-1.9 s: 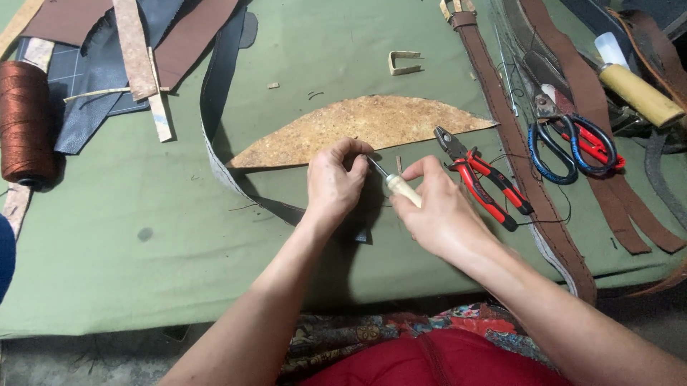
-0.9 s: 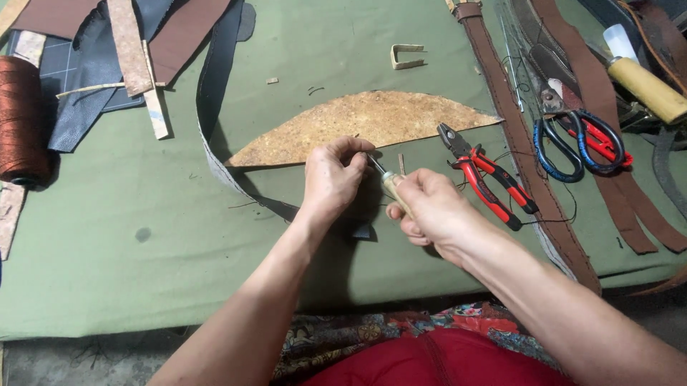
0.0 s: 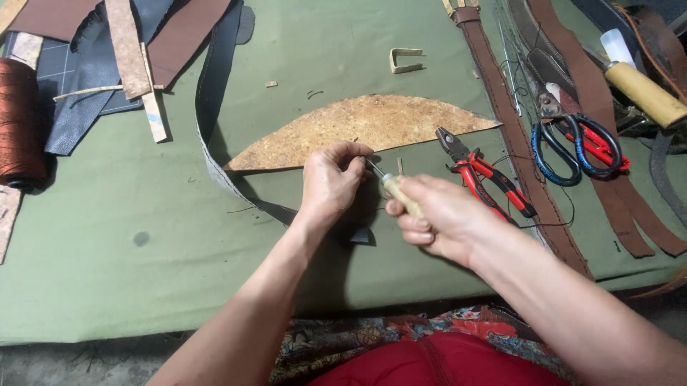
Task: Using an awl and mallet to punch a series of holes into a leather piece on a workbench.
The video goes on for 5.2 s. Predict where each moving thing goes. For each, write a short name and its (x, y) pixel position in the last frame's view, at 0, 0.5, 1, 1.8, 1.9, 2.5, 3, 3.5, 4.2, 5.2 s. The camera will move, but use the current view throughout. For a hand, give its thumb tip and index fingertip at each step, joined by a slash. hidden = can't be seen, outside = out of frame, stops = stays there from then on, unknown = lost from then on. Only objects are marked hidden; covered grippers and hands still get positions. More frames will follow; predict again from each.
awl with pale wooden handle: (396, 191) (395, 193) (396, 193) (395, 187) (395, 188) (397, 192) (397, 185) (411, 156) (403, 141) (404, 172)
small tan leather tab: hidden hidden hidden hidden hidden hidden hidden (380, 117) (366, 113) hidden
left hand: (362, 160)/(373, 152) (362, 163)/(372, 155) (360, 162)/(371, 154) (359, 161)/(371, 153) (360, 161)/(372, 153) (365, 160)/(376, 150) (364, 162)/(375, 151) (375, 119)/(379, 103) (361, 117)/(364, 110) (367, 139)/(372, 132)
right hand: (396, 181)/(391, 191) (395, 183)/(396, 190) (391, 192)/(395, 193) (394, 183)/(390, 189) (397, 182)/(400, 188) (385, 200)/(395, 194) (397, 178)/(393, 184) (413, 144)/(394, 158) (404, 150)/(385, 143) (400, 173)/(406, 187)

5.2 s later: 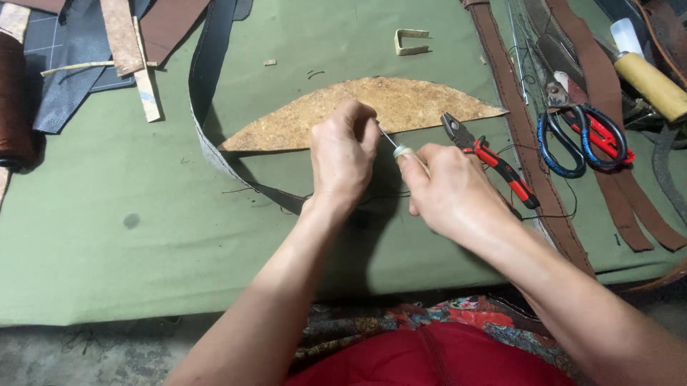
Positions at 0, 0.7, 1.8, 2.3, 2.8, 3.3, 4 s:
awl with pale wooden handle: (408, 159) (405, 161) (411, 162) (416, 170) (430, 170) (420, 130) (431, 106)
small tan leather tab: hidden hidden (377, 126) (381, 130) (372, 128) (385, 127) (389, 112)
left hand: (370, 124)/(376, 117) (373, 130)/(370, 128) (370, 131)/(370, 132) (375, 132)/(374, 132) (362, 123)/(364, 124) (374, 126)/(375, 125) (372, 101)/(374, 101)
right hand: (404, 159)/(409, 174) (409, 156)/(393, 181) (409, 161)/(406, 179) (413, 175)/(424, 178) (424, 181)/(439, 175) (392, 136)/(401, 145) (396, 118)/(416, 130)

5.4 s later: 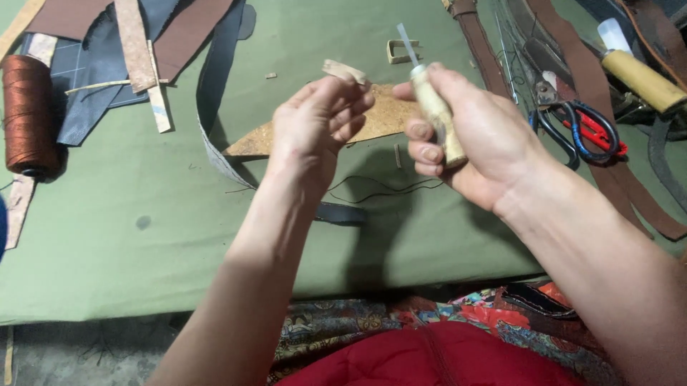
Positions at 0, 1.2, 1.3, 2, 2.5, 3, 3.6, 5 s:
awl with pale wooden handle: (428, 94) (392, 132) (398, 137) (402, 118) (386, 112) (385, 89) (384, 65) (387, 67)
small tan leather tab: (343, 72) (342, 89) (349, 96) (366, 111) (368, 114) (362, 118) hidden hidden
red and black pliers: (462, 147) (462, 147) (462, 147) (462, 147) (462, 147) (462, 147) (462, 147) (427, 38)
left hand: (353, 82)/(352, 84) (342, 96)/(334, 102) (350, 104)/(344, 108) (373, 127)/(369, 121) (375, 128)/(370, 125) (364, 121)/(358, 109) (392, 93)/(382, 96) (390, 91)/(383, 96)
right hand: (428, 69)/(393, 96) (386, 130)/(385, 144) (386, 134)/(398, 136) (405, 92)/(402, 119) (374, 77)/(406, 101) (347, 71)/(373, 104) outside/(379, 43) (426, 70)/(422, 51)

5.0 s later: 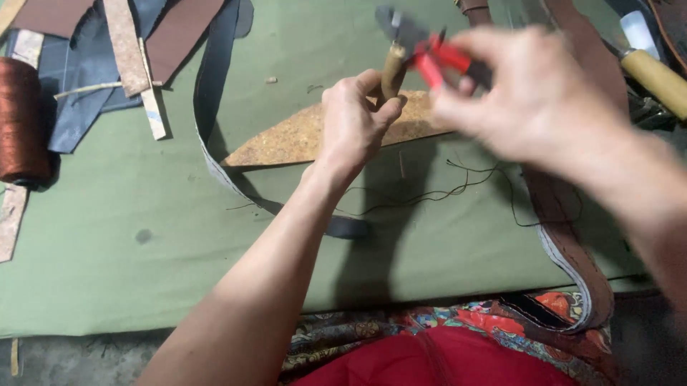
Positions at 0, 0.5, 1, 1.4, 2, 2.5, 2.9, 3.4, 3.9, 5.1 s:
awl with pale wooden handle: (393, 75) (381, 79) (371, 76) (382, 83) (404, 131) (406, 126) (441, 53) (404, 131) (395, 145) (394, 149)
small tan leather tab: hidden hidden hidden hidden hidden (370, 126) (379, 30) (352, 103) (353, 114) (359, 123)
red and black pliers: (438, 57) (478, 12) (530, 28) (488, 175) (475, 164) stops
left hand: (395, 100)/(388, 105) (393, 102)/(382, 109) (386, 100)/(380, 100) (391, 105)/(388, 108) (381, 131)/(392, 96) (377, 156)/(356, 119) (361, 118)/(362, 114) (366, 107)/(357, 117) (355, 112)/(360, 112) (360, 131)/(369, 120)
right hand: (436, 86)/(432, 62) (493, 57)/(490, 43) (489, 40)/(506, 17) (470, 160)/(492, 129) (404, 129)/(401, 128) (417, 110)/(401, 116) (443, 47)/(444, 36) (411, 141)/(402, 120) (409, 155)/(398, 133) (404, 144)/(413, 156)

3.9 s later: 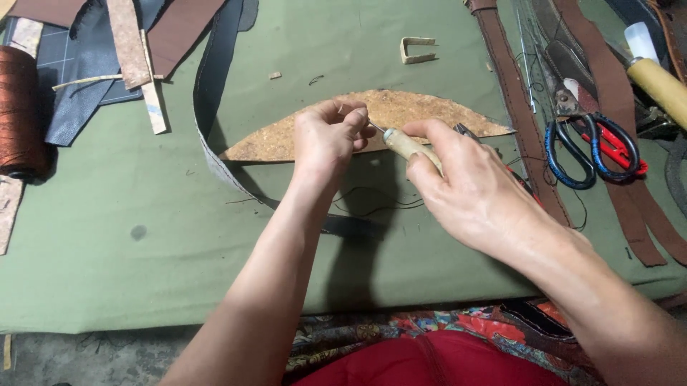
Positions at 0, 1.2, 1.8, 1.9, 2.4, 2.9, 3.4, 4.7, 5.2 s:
small tan leather tab: (360, 112) (365, 121) (372, 127) (372, 127) (371, 127) (370, 129) (371, 128) (360, 110) (357, 109)
left hand: (362, 110)/(368, 110) (366, 129)/(375, 119) (367, 127)/(376, 116) (365, 127)/(374, 116) (365, 127)/(373, 116) (367, 128)/(374, 118) (368, 129)/(376, 120) (372, 121)/(378, 124) (367, 117)/(373, 119)
right hand: (419, 156)/(406, 132) (412, 144)/(421, 157) (415, 148)/(413, 154) (408, 149)/(410, 157) (409, 149)/(409, 156) (405, 150)/(405, 157) (396, 149)/(397, 152) (411, 152)/(402, 156) (410, 151)/(403, 163)

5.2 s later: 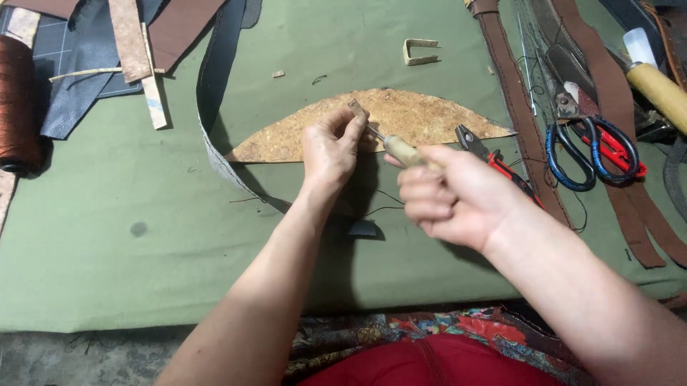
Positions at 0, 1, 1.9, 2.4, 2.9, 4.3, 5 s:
awl with pale wooden handle: (401, 151) (403, 167) (405, 166) (408, 167) (406, 157) (436, 72) (416, 109)
small tan leather tab: (357, 109) (363, 117) (364, 126) (364, 122) hidden (397, 90) (366, 95)
left hand: (367, 118)/(373, 120) (370, 128)/(377, 127) (371, 136)/(378, 125) (368, 123)/(373, 126) (346, 107)/(356, 105) (382, 90)/(390, 71) (365, 103)/(366, 95)
right hand: (410, 151)/(404, 164) (397, 175)/(409, 174) (393, 172)/(403, 182) (406, 177)/(421, 178) (407, 162)/(408, 178) (406, 94)/(426, 106) (408, 102)/(391, 128)

